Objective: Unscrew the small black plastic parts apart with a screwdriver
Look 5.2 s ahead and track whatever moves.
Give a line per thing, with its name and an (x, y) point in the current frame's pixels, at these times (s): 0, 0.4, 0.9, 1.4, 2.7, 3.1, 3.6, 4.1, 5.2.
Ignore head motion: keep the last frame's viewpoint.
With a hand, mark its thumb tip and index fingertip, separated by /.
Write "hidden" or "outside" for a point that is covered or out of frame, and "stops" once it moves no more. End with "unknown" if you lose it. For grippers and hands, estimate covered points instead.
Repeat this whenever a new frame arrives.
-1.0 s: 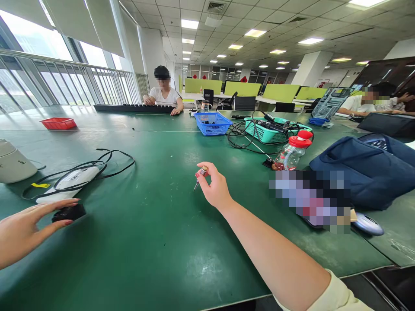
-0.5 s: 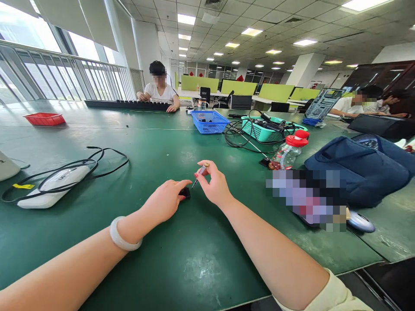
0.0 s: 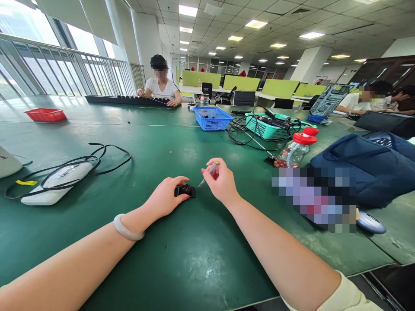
right hand: (203, 170)/(207, 167) (204, 173)/(208, 173) (205, 171)/(208, 168) (211, 165)/(218, 159) (208, 166)/(216, 159) (210, 167)/(218, 160) (210, 168)/(217, 160) (212, 167)/(219, 160) (211, 164)/(219, 156)

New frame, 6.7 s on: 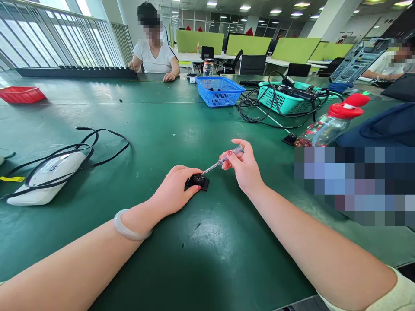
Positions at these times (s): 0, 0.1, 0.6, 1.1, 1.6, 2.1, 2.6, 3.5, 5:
small clear-handled screwdriver: (224, 161) (225, 160) (225, 159) (227, 159) (227, 159) (224, 162) (224, 163) (230, 161) (216, 172)
right hand: (226, 149)/(233, 143) (227, 149)/(234, 142) (228, 149)/(234, 142) (231, 147)/(236, 142) (232, 149)/(236, 142) (228, 149)/(231, 147) (230, 148)/(232, 146) (228, 156)/(231, 141) (217, 176)/(211, 162)

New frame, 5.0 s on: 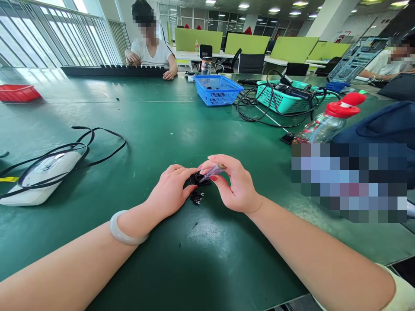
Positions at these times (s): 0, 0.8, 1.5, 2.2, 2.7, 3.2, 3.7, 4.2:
small clear-handled screwdriver: (212, 172) (202, 181) (213, 168) (217, 164) (212, 166) (215, 163) (224, 159) (221, 161)
black plastic housing: (195, 180) (194, 183) (198, 180) (192, 182) (192, 181) (193, 177) (182, 171) hidden
left hand: (195, 185)/(200, 172) (197, 188)/(200, 177) (200, 189)/(202, 169) (193, 187)/(200, 166) (192, 186)/(200, 167) (193, 179)/(200, 165) (177, 173)/(185, 164) (207, 203)/(205, 175)
right hand: (213, 175)/(207, 161) (207, 180)/(192, 177) (212, 172)/(208, 160) (219, 165)/(220, 149) (213, 169)/(205, 150) (216, 166)/(216, 145) (227, 161)/(230, 141) (223, 161)/(225, 140)

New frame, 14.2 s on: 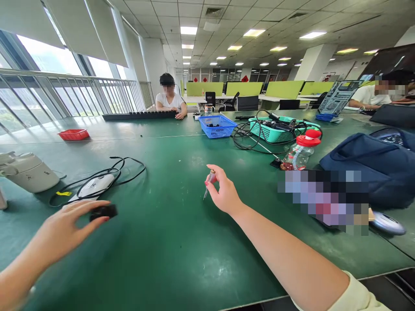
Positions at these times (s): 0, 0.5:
small clear-handled screwdriver: (209, 183) (217, 177)
black plastic housing: (103, 212) (195, 195)
left hand: (106, 213)/(109, 202) (197, 197)/(201, 190)
right hand: (208, 181)/(206, 166) (212, 175)/(217, 174)

